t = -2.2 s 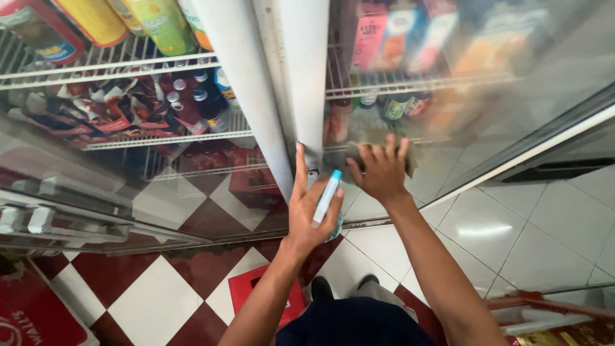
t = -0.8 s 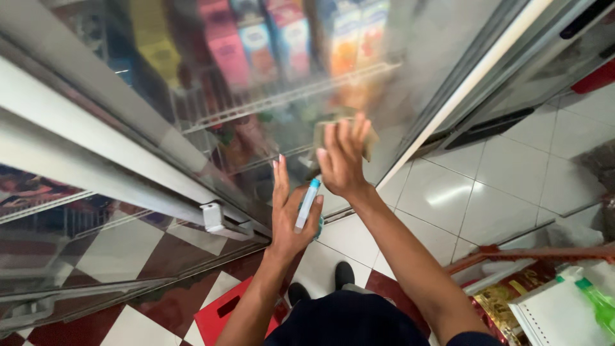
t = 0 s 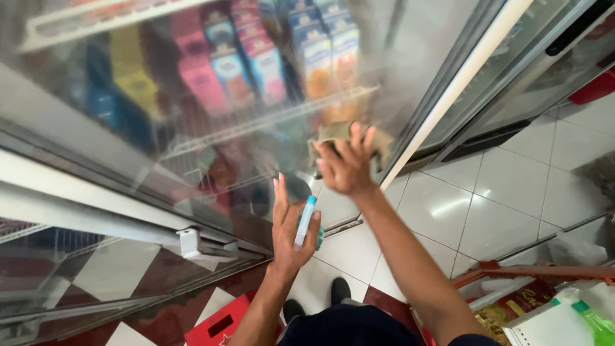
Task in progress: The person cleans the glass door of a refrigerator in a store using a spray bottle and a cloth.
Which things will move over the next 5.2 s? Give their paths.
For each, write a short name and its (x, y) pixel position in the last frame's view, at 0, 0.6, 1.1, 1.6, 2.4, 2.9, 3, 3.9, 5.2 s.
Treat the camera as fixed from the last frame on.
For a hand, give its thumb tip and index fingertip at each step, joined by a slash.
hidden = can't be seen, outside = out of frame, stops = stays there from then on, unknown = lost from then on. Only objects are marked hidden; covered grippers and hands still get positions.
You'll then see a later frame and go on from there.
teal spray bottle: (308, 227) (336, 218) (369, 225) (362, 231) (358, 224) (333, 227) (316, 235) (216, 278) (317, 240)
olive-grey cloth: (348, 147) (356, 154) (426, 152) (412, 162) (388, 155) (382, 144) (356, 160) (256, 207) (406, 153)
left hand: (315, 211)/(310, 200) (340, 203)/(334, 192) (375, 201)/(373, 198) (365, 207)/(362, 208) (360, 208)/(355, 195) (339, 216)/(332, 198) (323, 222)/(315, 207) (212, 266)/(213, 250) (328, 236)/(323, 218)
right hand: (321, 158)/(320, 138) (337, 171)/(333, 152) (427, 156)/(437, 136) (417, 162)/(424, 139) (366, 164)/(374, 150) (369, 149)/(401, 126) (343, 162)/(371, 138) (231, 223)/(226, 210) (403, 147)/(434, 136)

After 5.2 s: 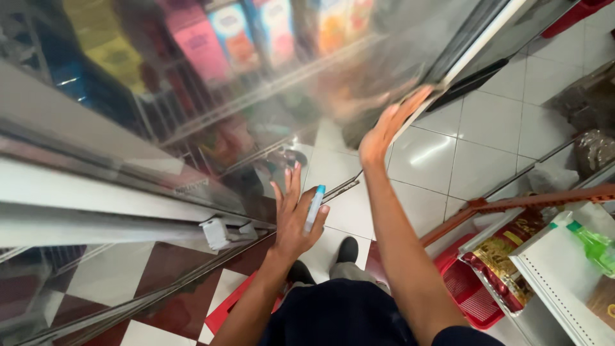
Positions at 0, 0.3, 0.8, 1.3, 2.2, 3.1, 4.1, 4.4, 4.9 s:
teal spray bottle: (314, 212) (330, 201) (344, 191) (337, 195) (236, 288) (250, 272) (250, 273) (248, 276) (246, 280)
olive-grey cloth: (399, 111) (359, 137) (433, 84) (355, 140) (276, 223) (253, 201) (265, 185) (244, 191) (288, 174)
left hand: (325, 206)/(318, 189) (340, 197)/(331, 180) (353, 186)/(344, 171) (343, 186)/(333, 172) (235, 273)/(221, 266) (251, 259)/(239, 253) (253, 261)/(241, 254) (252, 263)/(239, 257) (252, 266)/(238, 258)
right hand: (395, 104)/(427, 89) (361, 148)/(378, 120) (407, 90)/(438, 69) (349, 156)/(360, 127) (254, 233)/(242, 220) (261, 211)/(242, 218) (270, 187)/(255, 180) (250, 203)/(231, 196) (275, 192)/(290, 162)

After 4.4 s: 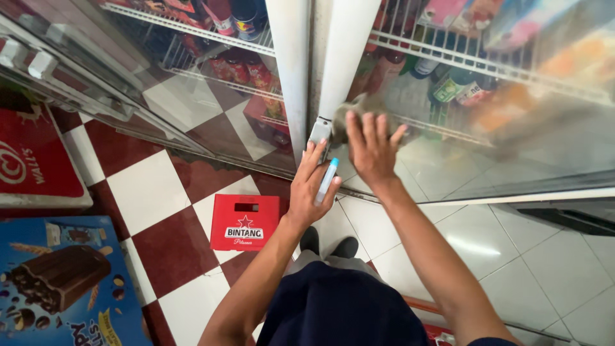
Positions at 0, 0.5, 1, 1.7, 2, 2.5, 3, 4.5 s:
teal spray bottle: (327, 184) (323, 186) (337, 193) (406, 186) (428, 186) (453, 190) (470, 195) (333, 196)
olive-grey cloth: (363, 120) (415, 134) (396, 156) (457, 155) (586, 150) (498, 168) (536, 168) (386, 168)
left hand: (338, 177)/(331, 164) (337, 179)/(330, 165) (351, 189)/(349, 172) (420, 184)/(418, 166) (442, 183)/(435, 164) (468, 187)/(460, 170) (483, 193)/(477, 175) (341, 190)/(332, 176)
right hand: (356, 134)/(353, 116) (387, 142)/(428, 126) (389, 166)/(400, 145) (438, 167)/(454, 153) (543, 148)/(608, 152) (481, 172)/(508, 161) (494, 166)/(552, 164) (379, 182)/(357, 159)

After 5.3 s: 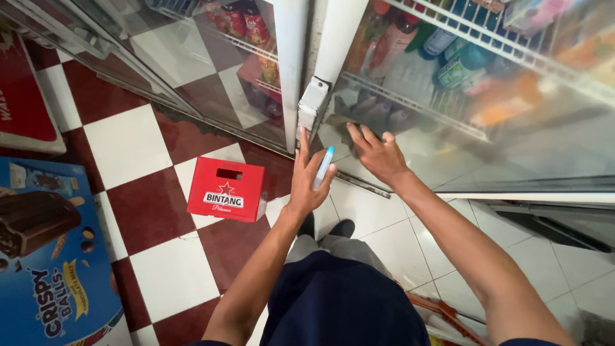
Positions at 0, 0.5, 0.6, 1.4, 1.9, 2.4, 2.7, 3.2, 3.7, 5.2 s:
teal spray bottle: (323, 171) (320, 173) (321, 174) (321, 178) (326, 182) (363, 181) (378, 183) (392, 181) (418, 187) (445, 204)
olive-grey cloth: (356, 135) (362, 116) (354, 121) (351, 144) (340, 146) (440, 168) (408, 169) (421, 166) (464, 174) (461, 190)
left hand: (334, 166)/(329, 148) (331, 169)/(327, 154) (332, 170)/(327, 157) (331, 174)/(328, 160) (337, 175)/(332, 161) (371, 173)/(371, 161) (384, 172)/(387, 159) (399, 169)/(399, 158) (425, 175)/(425, 162) (456, 193)/(453, 180)
right hand: (367, 148)/(360, 140) (366, 126)/(364, 113) (354, 125)/(351, 113) (346, 168)/(356, 140) (342, 163)/(343, 142) (450, 174)/(457, 172) (440, 181)/(440, 176) (444, 169)/(427, 156) (500, 187)/(476, 164) (482, 193)/(472, 186)

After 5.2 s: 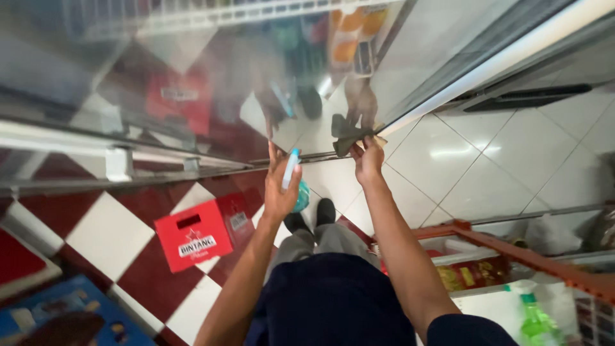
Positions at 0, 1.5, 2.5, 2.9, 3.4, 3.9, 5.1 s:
teal spray bottle: (295, 183) (124, 273) outside outside outside outside outside
olive-grey cloth: (354, 140) (187, 192) (98, 317) (106, 327) (86, 336) (92, 331) outside
red Bintang crate: (199, 235) (199, 235) (199, 235) (199, 235) (208, 239) (187, 266) outside
left hand: (298, 168)/(297, 153) (118, 257)/(123, 241) (88, 345)/(70, 328) outside outside/(88, 341) outside/(92, 337) outside
right hand: (371, 135)/(365, 130) (203, 195)/(202, 190) (102, 305)/(104, 298) (124, 303)/(135, 294) (153, 294)/(147, 265) (159, 317)/(151, 291) outside/(58, 340)

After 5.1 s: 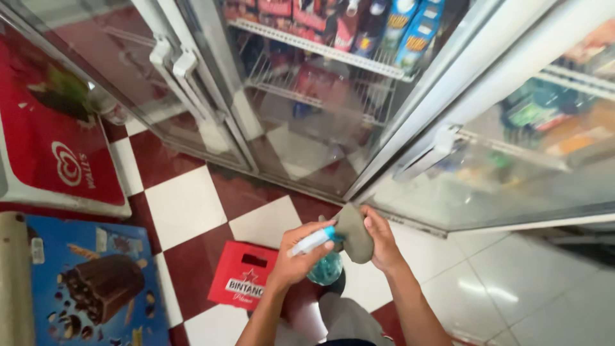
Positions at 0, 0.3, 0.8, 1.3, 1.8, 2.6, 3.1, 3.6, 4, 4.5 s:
teal spray bottle: (321, 257) (333, 216) (378, 123) outside outside outside hidden outside outside outside
olive-grey cloth: (354, 233) (356, 179) (491, 21) outside hidden hidden hidden hidden hidden hidden
left hand: (332, 245)/(334, 225) (347, 197)/(351, 178) (393, 88)/(399, 65) outside outside unknown
right hand: (368, 217)/(352, 215) (374, 188)/(360, 154) (522, 46)/(543, 19) outside unknown

